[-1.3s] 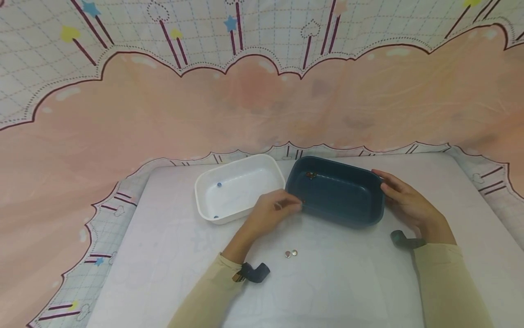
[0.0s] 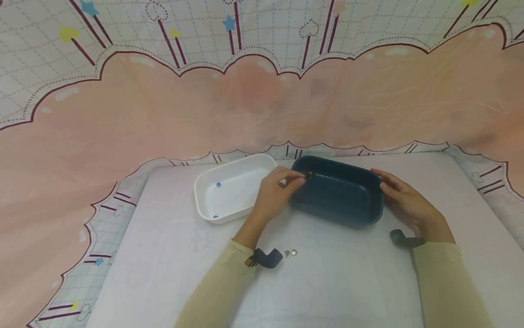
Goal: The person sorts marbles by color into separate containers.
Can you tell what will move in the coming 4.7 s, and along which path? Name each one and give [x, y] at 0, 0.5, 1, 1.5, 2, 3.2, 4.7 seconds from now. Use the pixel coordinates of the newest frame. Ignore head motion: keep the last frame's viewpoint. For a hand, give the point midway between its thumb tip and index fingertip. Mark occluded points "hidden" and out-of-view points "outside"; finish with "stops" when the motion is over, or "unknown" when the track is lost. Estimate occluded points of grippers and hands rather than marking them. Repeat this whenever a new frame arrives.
left hand: [299, 178] [299, 175] [299, 175] [299, 174] [298, 175] [292, 194] [287, 242]

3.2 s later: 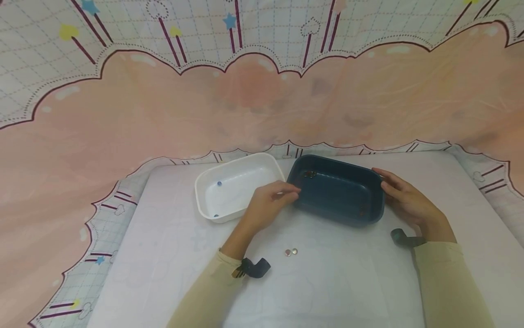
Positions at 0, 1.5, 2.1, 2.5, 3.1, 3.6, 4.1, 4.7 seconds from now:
left hand: [293, 193] [288, 241] [291, 250] [291, 249] [292, 248] [291, 247] [290, 246] [289, 237]

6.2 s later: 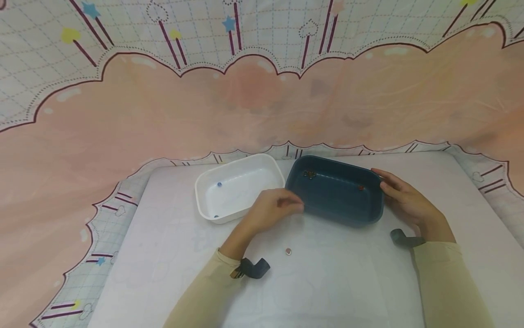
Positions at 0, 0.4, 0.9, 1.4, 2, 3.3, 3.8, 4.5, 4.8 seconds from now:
pale amber glass marble: [302, 209] [304, 196] [304, 184] [306, 179] [307, 177] hidden hidden hidden hidden
left hand: [296, 206] [299, 194] [298, 184] [299, 180] [300, 178] [297, 178] [293, 181] [288, 205] [285, 223]

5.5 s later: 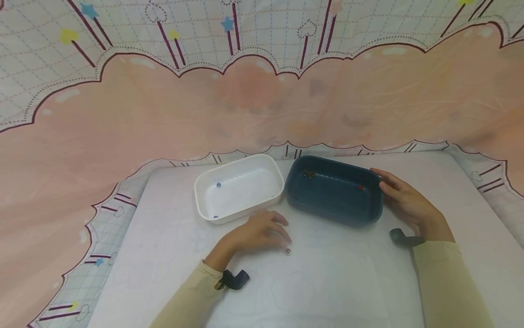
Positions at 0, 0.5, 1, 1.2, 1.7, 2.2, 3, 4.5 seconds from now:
reddish glass marble: [287, 251] [287, 251] [289, 251] [289, 251] [289, 251] [289, 250] [290, 244] [301, 210]
left hand: [281, 244] [284, 248] [284, 250] [284, 249] [284, 251] [283, 249] [284, 242] [296, 209]

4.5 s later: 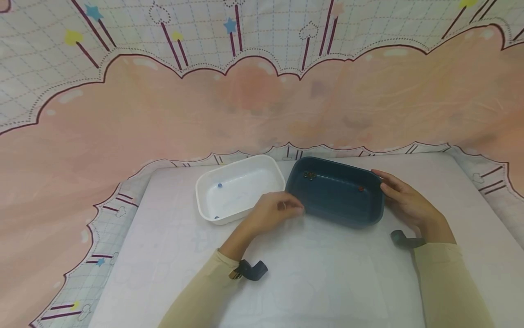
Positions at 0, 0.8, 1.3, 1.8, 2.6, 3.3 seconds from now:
reddish glass marble: [302, 210] [305, 195] [310, 191] [312, 185] stops
left hand: [297, 209] [301, 194] [304, 190] [307, 185] stops

